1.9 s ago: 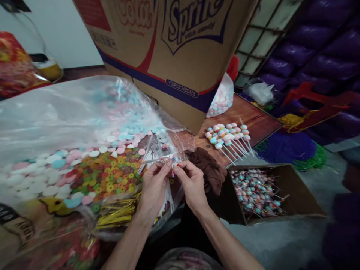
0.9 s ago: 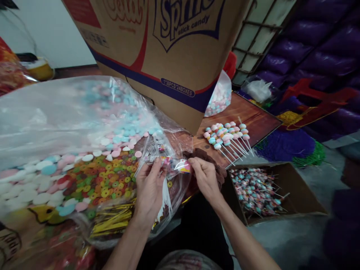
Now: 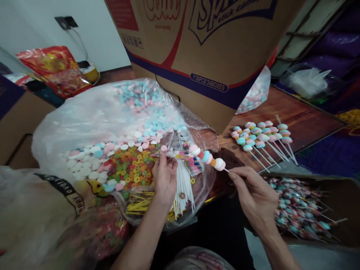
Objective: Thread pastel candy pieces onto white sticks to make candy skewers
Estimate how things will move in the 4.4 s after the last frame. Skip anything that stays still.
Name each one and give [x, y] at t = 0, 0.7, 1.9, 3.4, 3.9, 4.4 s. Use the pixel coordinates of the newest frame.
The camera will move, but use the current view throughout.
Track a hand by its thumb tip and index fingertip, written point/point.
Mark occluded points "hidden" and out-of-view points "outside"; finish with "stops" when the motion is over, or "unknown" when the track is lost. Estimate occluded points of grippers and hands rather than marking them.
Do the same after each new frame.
pastel candy skewer: [207, 157] [205, 167] [196, 167] [187, 168] [184, 169] [182, 169]
left hand: [163, 149]/[165, 151] [163, 149]/[164, 151] [167, 150]/[167, 152] [177, 151]/[178, 156] [171, 148]/[177, 156] [172, 150]/[183, 157]
right hand: [232, 174]/[229, 175] [234, 182]/[229, 183] [222, 181]/[219, 186] [207, 180]/[205, 190] [202, 183]/[201, 190] [196, 183]/[198, 194]

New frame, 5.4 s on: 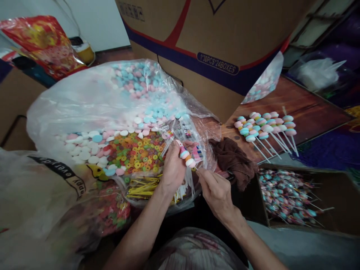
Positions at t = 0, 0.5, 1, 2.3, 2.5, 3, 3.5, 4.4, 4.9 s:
clear printed candy wrapper: [178, 146] [183, 148] [182, 147] [173, 143] [174, 144] [175, 139] [128, 143] [149, 142] [163, 140]
pastel candy skewer: [184, 154] [187, 152] [185, 149] [173, 143] [173, 142] [175, 139] [128, 145] [149, 142] [163, 140]
gold twist tie: hidden hidden hidden hidden hidden hidden [164, 173] [160, 157] [162, 151]
left hand: [177, 137]/[186, 143] [185, 140]/[188, 145] [179, 137]/[187, 142] [185, 147]/[188, 149] [188, 153]/[193, 155] [185, 160]/[192, 154] [138, 152]/[135, 158] [151, 154]/[146, 155] [161, 153]/[159, 160]
right hand: [201, 173]/[195, 175] [200, 169]/[198, 178] [197, 166]/[195, 173] [191, 173]/[191, 182] [188, 171]/[187, 179] [185, 160]/[187, 171] [169, 170]/[163, 171] [167, 158]/[166, 164] [163, 156]/[166, 161]

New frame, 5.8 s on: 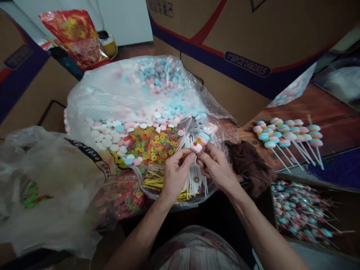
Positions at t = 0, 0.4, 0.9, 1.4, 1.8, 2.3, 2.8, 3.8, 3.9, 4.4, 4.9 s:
clear printed candy wrapper: [202, 139] [198, 134] [188, 168] [216, 136] [333, 190] hidden hidden hidden hidden hidden hidden
pastel candy skewer: [202, 139] [198, 135] [188, 168] [216, 136] [333, 190] hidden hidden hidden hidden hidden hidden
gold twist tie: [195, 152] [199, 156] [205, 152] [224, 163] hidden hidden hidden hidden hidden hidden hidden
brown cloth: [250, 165] [250, 165] [250, 165] [250, 165] [257, 165] [245, 156] [242, 157] [255, 157] stops
clear printed candy wrapper: hidden hidden hidden hidden hidden hidden [202, 134] [221, 146] [224, 149] [220, 148] [227, 148]
left hand: [196, 154]/[196, 152] [196, 152]/[193, 154] [187, 140]/[200, 152] [230, 156]/[224, 156] [247, 151]/[246, 150] [226, 144]/[231, 144] [202, 133]/[201, 136] [221, 141]/[215, 142] [217, 140]/[211, 143] [210, 138]/[203, 140] [212, 135]/[208, 139]
right hand: [197, 150]/[200, 155] [203, 157]/[193, 153] [208, 153]/[205, 157] [226, 167]/[219, 178] [309, 184]/[298, 179] [246, 157]/[243, 155] [253, 156]/[248, 156] [231, 148]/[228, 158] [234, 149]/[230, 158] [233, 150]/[232, 162] [263, 140]/[245, 155]

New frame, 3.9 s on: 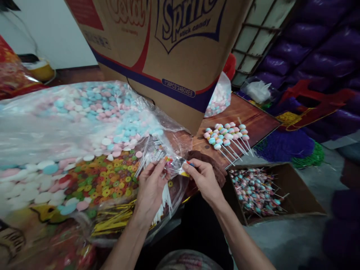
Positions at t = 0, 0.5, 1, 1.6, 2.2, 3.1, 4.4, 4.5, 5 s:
clear printed candy wrapper: [175, 166] [173, 166] [178, 164] [160, 163] [155, 163] [155, 163] [156, 165] stops
pastel candy skewer: [212, 141] [212, 141] [212, 141] [207, 143] [187, 169] [186, 171] [172, 172] [170, 174] [166, 172]
left hand: [166, 160]/[164, 163] [160, 159]/[157, 161] [162, 156]/[161, 160] [145, 156]/[146, 161] [137, 157]/[139, 162] [134, 157]/[137, 163] [150, 155]/[154, 158] [154, 156]/[156, 160] [153, 157]/[159, 161]
right hand: [183, 164]/[184, 173] [184, 165]/[186, 176] [204, 149]/[197, 165] [218, 155]/[216, 155] [208, 180]/[203, 179] [205, 183]/[202, 183] [192, 182]/[187, 181] [189, 183]/[185, 183] [182, 185]/[176, 184]

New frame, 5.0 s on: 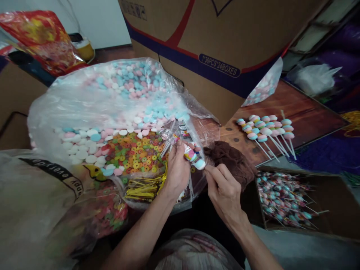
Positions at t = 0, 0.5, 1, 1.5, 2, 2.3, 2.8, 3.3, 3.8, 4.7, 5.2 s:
clear printed candy wrapper: [183, 148] [184, 149] [186, 149] [186, 152] [178, 147] [177, 142] [179, 141] [177, 139] [139, 138] [163, 137] [151, 136]
pastel candy skewer: [192, 156] [190, 157] [189, 154] [188, 155] [178, 148] [177, 142] [178, 141] [176, 140] [136, 139] [161, 138] [149, 136]
gold twist tie: hidden hidden hidden hidden hidden hidden hidden hidden [168, 172] [177, 160] [163, 165]
left hand: [183, 138]/[187, 143] [183, 140]/[190, 146] [189, 141]/[195, 148] [183, 134]/[188, 142] [180, 137]/[184, 145] [194, 147]/[194, 153] [191, 149]/[196, 154] [192, 156]/[199, 150] [152, 153]/[151, 156] [162, 149]/[161, 151] [151, 150]/[146, 150]
right hand: [208, 171]/[202, 169] [202, 170]/[199, 175] [199, 168]/[196, 175] [199, 167]/[195, 170] [197, 176]/[197, 188] [193, 174]/[193, 184] [192, 170]/[191, 179] [190, 160]/[187, 163] [174, 168]/[169, 173] [185, 160]/[184, 164] [171, 168]/[169, 171]

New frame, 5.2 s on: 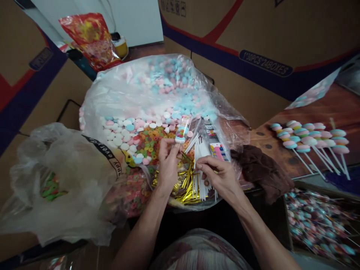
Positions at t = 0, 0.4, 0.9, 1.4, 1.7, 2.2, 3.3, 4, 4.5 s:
clear printed candy wrapper: [182, 130] [179, 128] [196, 134] [206, 136] [213, 138] [220, 141] [224, 136] [218, 171] [259, 154]
pastel candy skewer: [182, 130] [179, 128] [196, 134] [206, 136] [213, 138] [220, 141] [224, 138] [218, 171] [259, 154]
gold twist tie: [190, 160] [190, 172] [193, 153] [196, 148] [202, 152] [208, 157] [221, 155] [227, 155] [259, 176]
left hand: [180, 143]/[175, 143] [177, 141]/[174, 142] [189, 147]/[188, 146] [198, 148]/[198, 154] [204, 148]/[200, 159] [210, 151]/[208, 154] [225, 154]/[218, 155] unknown
right hand: [199, 164]/[196, 167] [197, 168]/[195, 174] [201, 158]/[202, 163] [204, 155]/[202, 157] [207, 155]/[208, 157] [213, 156]/[210, 154] [227, 160]/[221, 156] [233, 157]/[229, 163] [264, 190]/[251, 198]

